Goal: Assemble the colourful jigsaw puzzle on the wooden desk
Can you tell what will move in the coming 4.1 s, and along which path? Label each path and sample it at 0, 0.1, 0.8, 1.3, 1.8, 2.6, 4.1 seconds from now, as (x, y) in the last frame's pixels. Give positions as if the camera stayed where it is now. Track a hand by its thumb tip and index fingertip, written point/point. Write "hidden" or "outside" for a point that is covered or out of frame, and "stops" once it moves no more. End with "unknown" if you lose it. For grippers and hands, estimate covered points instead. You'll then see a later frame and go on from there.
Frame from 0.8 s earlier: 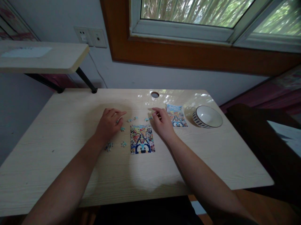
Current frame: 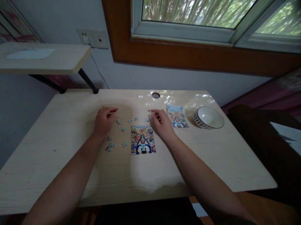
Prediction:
left hand: (114, 113)/(118, 110) (114, 113)/(118, 110) (115, 113)/(118, 110) (115, 113)/(119, 110) (115, 114)/(119, 111) (129, 125)/(134, 122) (124, 124)/(136, 123)
right hand: (154, 115)/(151, 111) (154, 116)/(150, 111) (154, 117)/(150, 112) (153, 117)/(149, 112) (153, 117)/(149, 113) (152, 118)/(149, 114) (150, 120)/(146, 118)

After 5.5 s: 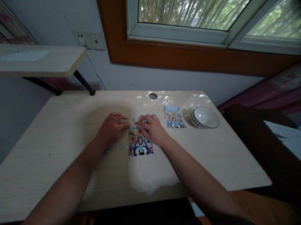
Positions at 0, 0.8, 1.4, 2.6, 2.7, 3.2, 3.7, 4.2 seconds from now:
left hand: (121, 127)/(130, 125) (108, 114)/(114, 112) (98, 137)/(102, 134) (107, 146)/(110, 143) (106, 146)/(110, 143) (106, 145)/(109, 141) (105, 143)/(108, 137) (100, 139)/(104, 135)
right hand: (139, 128)/(135, 124) (139, 129)/(134, 121) (146, 123)/(140, 118) (144, 125)/(138, 122) (144, 125)/(138, 122) (144, 125)/(138, 123) (145, 125)/(138, 123) (150, 119)/(145, 116)

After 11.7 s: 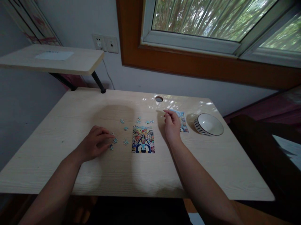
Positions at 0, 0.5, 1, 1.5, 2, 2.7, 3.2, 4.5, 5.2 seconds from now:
turquoise patterned jigsaw piece: (126, 128) (126, 128) (126, 128) (126, 128) (126, 128) (126, 128) (126, 129) (134, 123) (135, 122)
dark blue multicoloured jigsaw piece: (111, 148) (111, 148) (112, 146) (116, 145) stops
left hand: (109, 143)/(114, 138) (110, 147)/(112, 145) (113, 149)/(110, 144) (110, 147)/(114, 148) (109, 140)/(112, 139) (113, 135)/(115, 132) (125, 129)/(126, 128) (134, 123)/(133, 122) (133, 124)/(133, 121)
right hand: (167, 115)/(163, 111) (166, 116)/(163, 112) (165, 116)/(161, 112) (164, 116)/(160, 113) (163, 116)/(160, 114) (163, 116)/(159, 114) (162, 116)/(159, 114) (158, 118)/(154, 117) (149, 126)/(143, 123)

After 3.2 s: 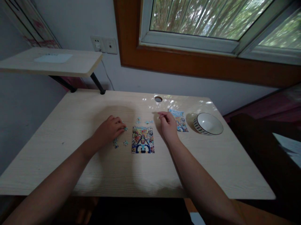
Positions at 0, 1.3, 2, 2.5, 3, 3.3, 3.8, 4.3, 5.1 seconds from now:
turquoise patterned jigsaw piece: (126, 129) (134, 123) stops
left hand: (124, 130)/(126, 128) (134, 123)/(133, 122) (132, 124)/(132, 122) (133, 124)/(132, 123) (133, 124)/(132, 123) (133, 124)/(133, 123) (134, 124)/(133, 123) (134, 124)/(134, 123) (123, 114)/(125, 114)
right hand: (161, 116)/(158, 114) (158, 118)/(153, 117) (148, 126)/(142, 124) (145, 127)/(139, 124) (145, 129)/(138, 125) (144, 130)/(137, 126) (145, 129)/(138, 125) (145, 129)/(138, 125) (147, 128)/(140, 124)

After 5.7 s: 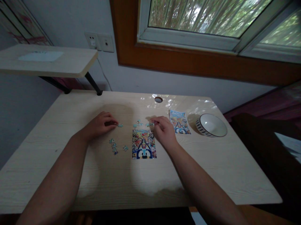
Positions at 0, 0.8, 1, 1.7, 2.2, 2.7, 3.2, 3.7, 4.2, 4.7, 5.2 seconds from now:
narrow blue-green jigsaw piece: (120, 126) (124, 128) (125, 129) (125, 130) stops
left hand: (117, 125)/(118, 125) (123, 127)/(124, 128) (124, 127)/(125, 128) (123, 128)/(125, 127) (124, 129)/(126, 130) (124, 129)/(126, 130) (123, 126)/(126, 126) stops
right hand: (157, 123)/(150, 120) (157, 123)/(151, 121) (156, 123)/(150, 121) (156, 124)/(150, 121) (156, 123)/(150, 121) (147, 132)/(140, 131) (127, 155)/(122, 154) (138, 140)/(132, 138) (157, 124)/(152, 121) stops

